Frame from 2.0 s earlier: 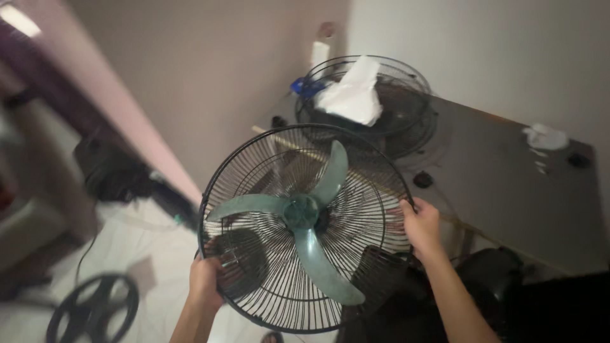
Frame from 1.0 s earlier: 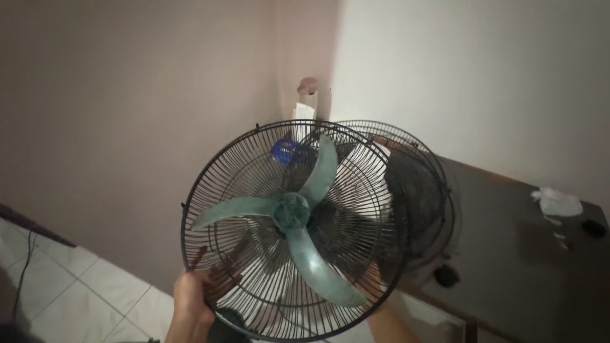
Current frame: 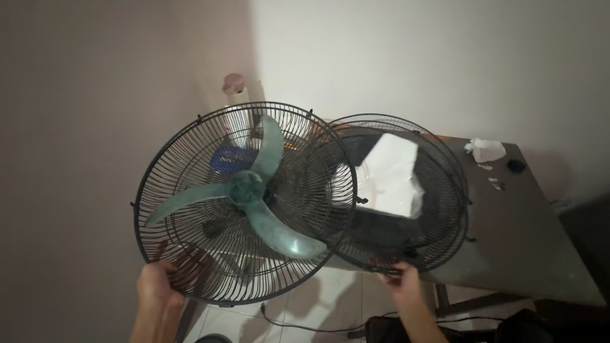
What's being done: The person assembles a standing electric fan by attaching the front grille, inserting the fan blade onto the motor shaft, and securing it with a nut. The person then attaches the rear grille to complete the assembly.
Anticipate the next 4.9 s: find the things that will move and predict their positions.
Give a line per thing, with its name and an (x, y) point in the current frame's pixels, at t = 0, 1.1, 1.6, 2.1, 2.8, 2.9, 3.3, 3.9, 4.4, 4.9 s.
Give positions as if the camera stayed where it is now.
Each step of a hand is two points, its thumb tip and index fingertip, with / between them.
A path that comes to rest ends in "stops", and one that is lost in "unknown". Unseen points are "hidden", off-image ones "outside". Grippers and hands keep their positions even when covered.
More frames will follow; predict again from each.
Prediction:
green three-blade fan propeller: (246, 189) (281, 199) (291, 196) (304, 202) stops
black rear fan grille with open hub: (246, 202) (282, 217) (292, 215) (294, 215) (297, 201) stops
black front fan grille with clips: (246, 205) (282, 219) (292, 217) (294, 218) (296, 203) stops
stack of black fan grilles holding a tissue pack: (389, 192) (450, 188) (458, 198) (471, 196) stops
small black blade cap nut: (516, 166) (516, 166) (516, 166) (516, 166) (516, 166) (516, 166) (516, 166) (516, 166) (587, 161) (567, 172)
crumpled white tissue: (487, 150) (487, 150) (487, 150) (487, 150) (487, 150) (487, 150) (487, 150) (487, 150) (585, 134) (566, 141)
left hand: (169, 266)/(169, 255) (225, 247)/(220, 231) (240, 246)/(234, 230) (234, 242)/(211, 245) (358, 186)/(364, 168) (391, 195)/(398, 178) (488, 202)/(496, 189) (571, 155)/(574, 148) (572, 143)/(568, 140) (548, 151)/(543, 151)
right hand: (396, 263)/(391, 258) (457, 255)/(454, 245) (471, 273)/(470, 272) (431, 263)/(423, 259) (431, 209)/(447, 187) (491, 228)/(510, 205) (561, 234)/(581, 217) (598, 175)/(609, 165) (564, 177)/(574, 169) (544, 195)/(545, 183)

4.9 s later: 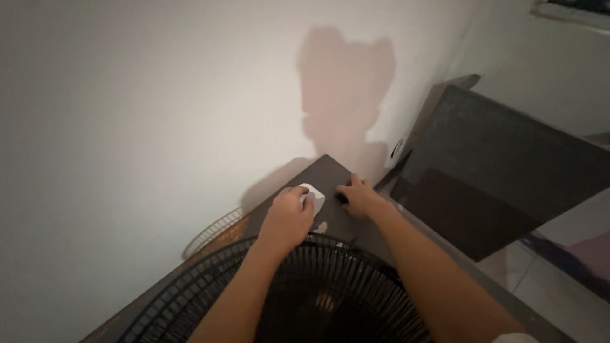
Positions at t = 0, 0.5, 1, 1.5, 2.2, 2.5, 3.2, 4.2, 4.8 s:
small black blade cap nut: (342, 197) (348, 197) (131, 295) outside hidden hidden hidden outside outside
crumpled white tissue: (312, 198) (307, 214) (287, 271) hidden hidden hidden hidden hidden hidden
left hand: (308, 198)/(305, 193) (296, 210)/(294, 199) (87, 309)/(120, 287) outside unknown
right hand: (344, 209)/(334, 193) (341, 213)/(338, 193) outside/(88, 273) outside unknown

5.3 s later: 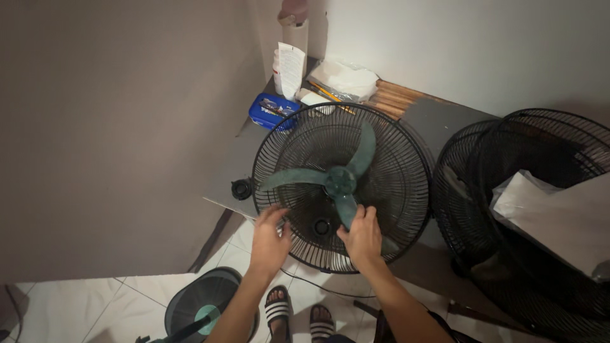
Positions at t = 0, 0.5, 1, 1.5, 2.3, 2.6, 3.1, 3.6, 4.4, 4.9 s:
green three-blade fan propeller: (340, 181) (384, 138) (372, 157) (376, 154) (360, 168) (357, 170) (356, 172) (351, 174) (337, 173) (337, 173)
black rear fan grille with open hub: (341, 187) (337, 181) (339, 177) (301, 157) (235, 143) (237, 132) (209, 142) (177, 162) (182, 164) (108, 230)
black grille lock ring: hidden (338, 178) (338, 178) (300, 158) (265, 177) (276, 186) (315, 205) stops
left hand: (287, 222)/(285, 207) (265, 223)/(253, 211) (270, 214)/(260, 205) (222, 191)/(211, 185) (166, 188)/(145, 181) (175, 192)/(158, 177) (144, 202)/(113, 185) (45, 256)/outside (25, 277)/outside outside
right hand: (341, 228)/(360, 207) (371, 190)/(397, 174) (364, 207)/(385, 192) (366, 206)/(389, 190) (350, 216)/(371, 204) (348, 216)/(370, 204) (347, 216)/(367, 205) (343, 218)/(364, 203) (254, 222)/(272, 182) (300, 207)/(315, 181)

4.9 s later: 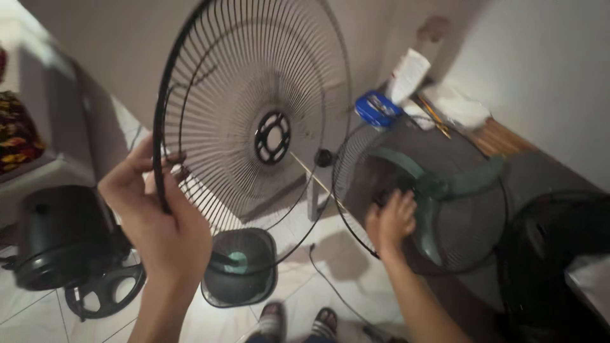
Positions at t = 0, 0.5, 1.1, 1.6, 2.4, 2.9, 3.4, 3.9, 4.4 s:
black rear fan grille with open hub: (273, 137) (182, 254) (135, 293) (151, 330) outside outside outside outside outside
left hand: (171, 171)/(153, 168) (22, 333)/outside outside outside outside outside outside outside outside
right hand: (375, 206)/(399, 189) (311, 212)/(333, 200) (291, 273)/(285, 266) (269, 289)/(266, 283) (311, 298)/(302, 289) outside/(238, 341) outside (215, 286)/(217, 277) (207, 239)/(208, 236)

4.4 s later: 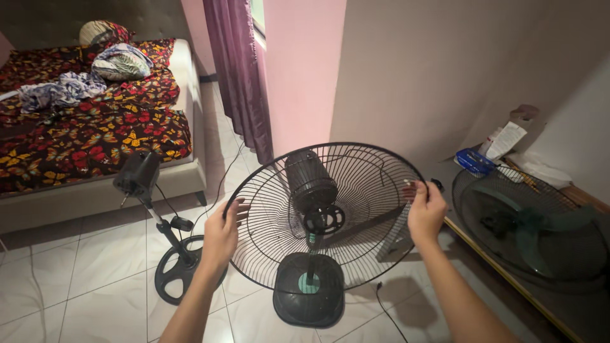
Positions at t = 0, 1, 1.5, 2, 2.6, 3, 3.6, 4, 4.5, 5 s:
black rear fan grille with open hub: (324, 219) (323, 212) (315, 196) (317, 198) (314, 195) (314, 196) (312, 196) (309, 198) stops
left hand: (234, 201)/(244, 200) (235, 225)/(241, 221) (242, 196)/(245, 186) (241, 195)/(243, 187) (240, 198)/(240, 186) (238, 199)/(237, 188) (235, 204)/(236, 191) (230, 200)/(232, 190) (228, 200)/(203, 190) (300, 195)/(309, 205)
right hand: (419, 182)/(411, 185) (392, 160)/(389, 162) (379, 144)/(381, 143) (376, 145)/(378, 143) (371, 145)/(380, 136) (301, 219)/(332, 199) (295, 205)/(332, 190) (383, 185)/(407, 180) (389, 179)/(387, 180) (389, 178)/(389, 180)

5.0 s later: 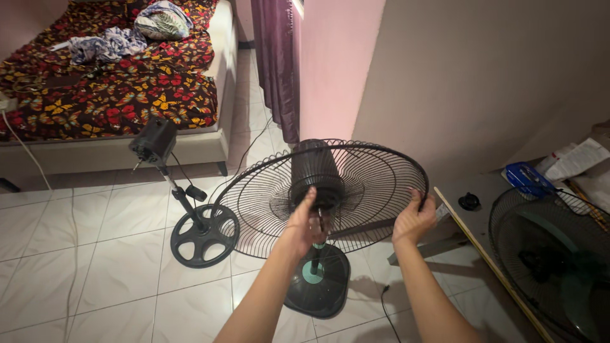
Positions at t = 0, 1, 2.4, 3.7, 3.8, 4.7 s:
black grille lock ring: (547, 261) (547, 261) (547, 261) (547, 261) (547, 261) (532, 255)
left hand: (311, 193)/(321, 204) (311, 189)/(316, 213) (311, 192)/(315, 207) (310, 190)/(316, 209) (308, 192)/(311, 213) (294, 175)/(298, 188)
right hand: (415, 190)/(414, 192) (320, 210)/(323, 215) (320, 204)/(314, 206) (512, 289)/(521, 290) (528, 287)/(542, 287) (505, 263)/(506, 258)

